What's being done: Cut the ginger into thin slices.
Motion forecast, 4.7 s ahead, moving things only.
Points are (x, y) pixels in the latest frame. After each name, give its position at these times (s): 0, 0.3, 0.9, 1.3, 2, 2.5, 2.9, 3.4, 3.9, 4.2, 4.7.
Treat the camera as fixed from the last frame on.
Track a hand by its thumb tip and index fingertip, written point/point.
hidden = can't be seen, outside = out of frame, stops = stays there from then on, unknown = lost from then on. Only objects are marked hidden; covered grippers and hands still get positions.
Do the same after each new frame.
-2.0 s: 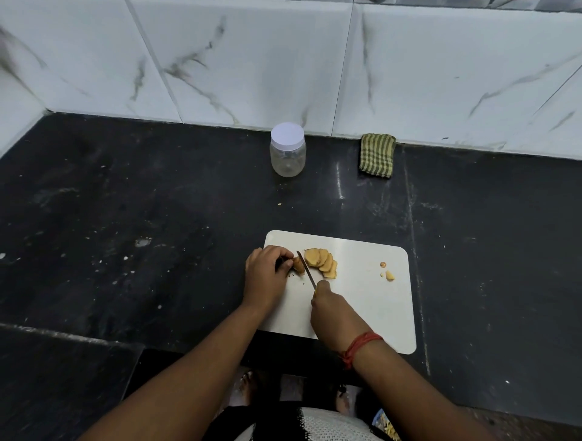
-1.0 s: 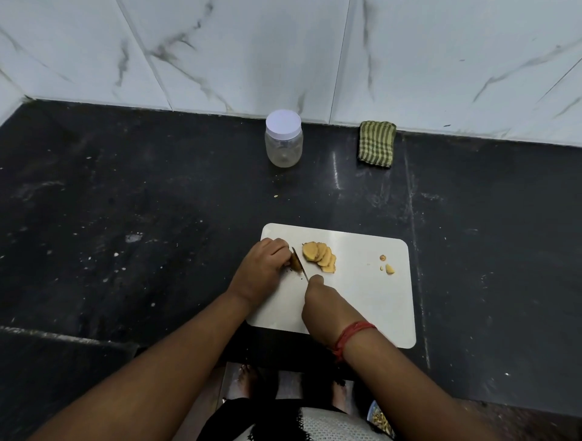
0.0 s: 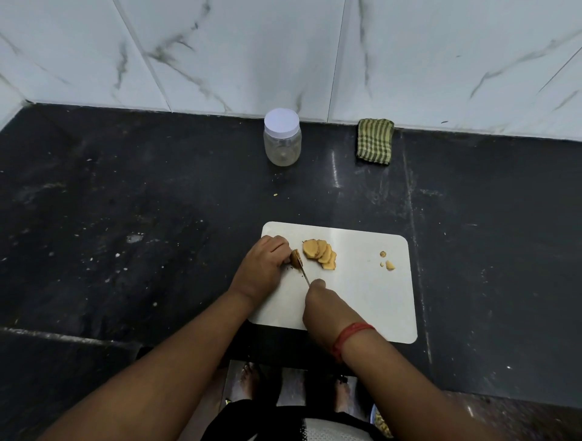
small knife with yellow handle: (306, 276) (305, 274) (316, 279) (313, 267) (306, 267) (302, 269) (302, 270) (304, 272) (302, 271) (312, 287) (315, 272)
right hand: (319, 303)/(319, 286) (320, 302)/(320, 284) (335, 312)/(330, 295) (329, 295)/(322, 280) (319, 293)/(315, 277) (315, 292)/(317, 274) (317, 294)/(321, 272) (319, 296)/(320, 274) (317, 299)/(321, 275) (332, 320)/(329, 299) (324, 293)/(322, 292)

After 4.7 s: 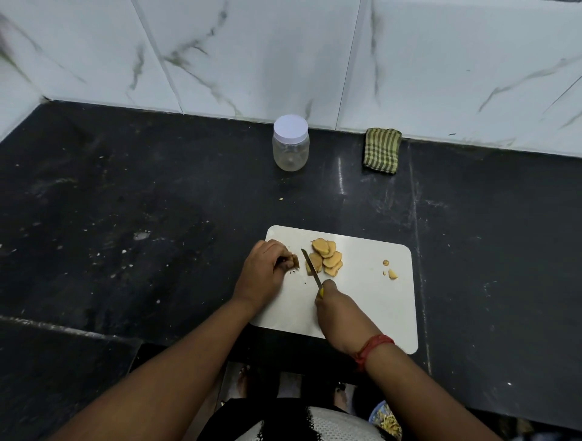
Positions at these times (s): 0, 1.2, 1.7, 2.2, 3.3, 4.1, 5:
small knife with yellow handle: (316, 277) (301, 273) (301, 269) (299, 265) (303, 274) (315, 278) (316, 270)
right hand: (325, 299)/(323, 298) (314, 297)/(315, 282) (311, 295)/(316, 274) (313, 294)/(315, 281) (314, 301)/(320, 281) (315, 296)/(317, 301) (314, 287)/(315, 287)

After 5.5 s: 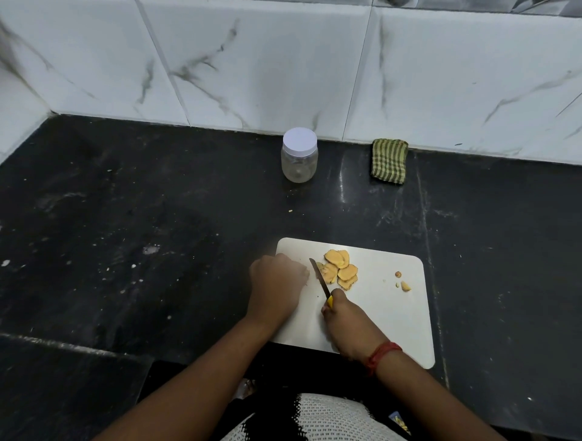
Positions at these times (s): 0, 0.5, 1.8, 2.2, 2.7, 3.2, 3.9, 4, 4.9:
small knife with yellow handle: (324, 286) (321, 288) (323, 290) (322, 290) (319, 285) (324, 299) (325, 293) (324, 292) (320, 292)
right hand: (324, 304)/(326, 307) (323, 306)/(325, 310) (324, 309)/(326, 311) (325, 309)/(326, 310) (327, 310)/(327, 300) (341, 330)/(335, 312) (328, 315)/(329, 316) (327, 314)/(327, 315) (330, 318)/(326, 311)

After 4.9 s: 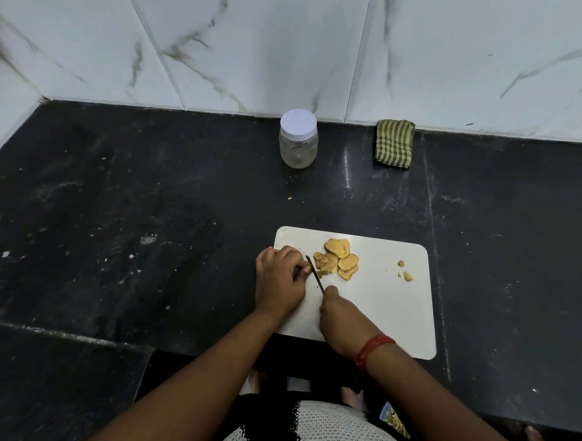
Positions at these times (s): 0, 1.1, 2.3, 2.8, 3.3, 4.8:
right hand: (329, 308)/(325, 302) (340, 317)/(336, 315) (329, 305)/(326, 304) (330, 308)/(326, 304) (332, 308)/(326, 302) (327, 304)/(325, 297)

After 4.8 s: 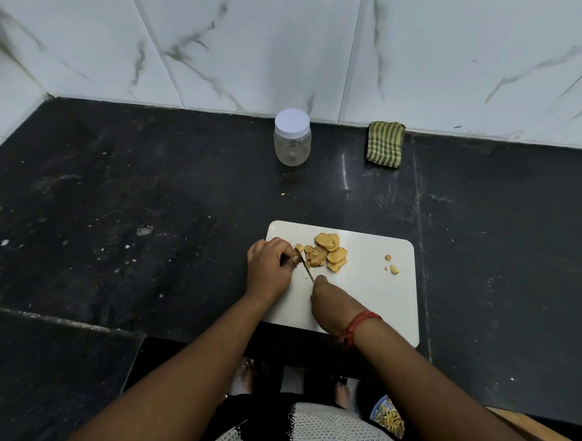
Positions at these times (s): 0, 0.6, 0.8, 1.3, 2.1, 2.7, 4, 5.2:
small knife with yellow handle: (309, 272) (309, 278) (312, 282) (312, 285) (334, 292) (321, 290) (310, 290) (306, 282)
piece of ginger root: (297, 257) (296, 260) (298, 262) (298, 263) (302, 269) (302, 270) (294, 270) (294, 270)
left hand: (295, 257)/(293, 259) (294, 259)/(291, 263) (298, 260)/(293, 263) (296, 260)/(291, 265) (297, 266)/(296, 260) (297, 268)/(290, 268) (291, 271)/(288, 272) (291, 271)/(288, 272)
right hand: (316, 295)/(314, 289) (324, 306)/(321, 289) (328, 310)/(326, 292) (328, 316)/(325, 302) (335, 312)/(337, 315) (321, 308)/(324, 310) (311, 309)/(314, 312) (314, 306)/(314, 302)

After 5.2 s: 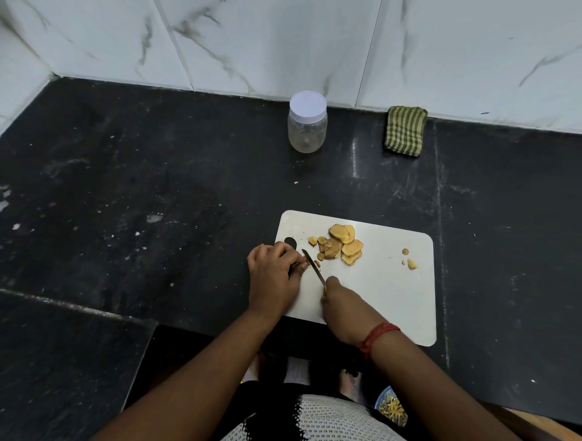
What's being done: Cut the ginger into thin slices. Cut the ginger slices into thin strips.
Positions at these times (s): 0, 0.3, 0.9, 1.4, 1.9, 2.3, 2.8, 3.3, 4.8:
small knife with yellow handle: (319, 275) (322, 278) (340, 275) (334, 284) (340, 275) (371, 269) (380, 286) (371, 301) (366, 308)
piece of ginger root: (306, 262) (307, 263) (305, 263) (315, 265) (319, 258) (338, 275) (341, 276) (345, 276) (352, 280)
left hand: (303, 262)/(300, 264) (304, 262)/(300, 264) (304, 262)/(302, 257) (311, 263)/(302, 262) (313, 253)/(312, 257) (340, 275)/(328, 271) (342, 279)/(334, 268) (340, 302)/(343, 279) (340, 300)/(348, 281)
right hand: (327, 299)/(327, 295) (333, 304)/(330, 296) (338, 292)/(342, 297) (329, 302)/(334, 307) (332, 295)/(336, 297) (361, 290)/(365, 292) (369, 304)/(374, 316) (365, 317)/(371, 327) (365, 329)/(368, 331)

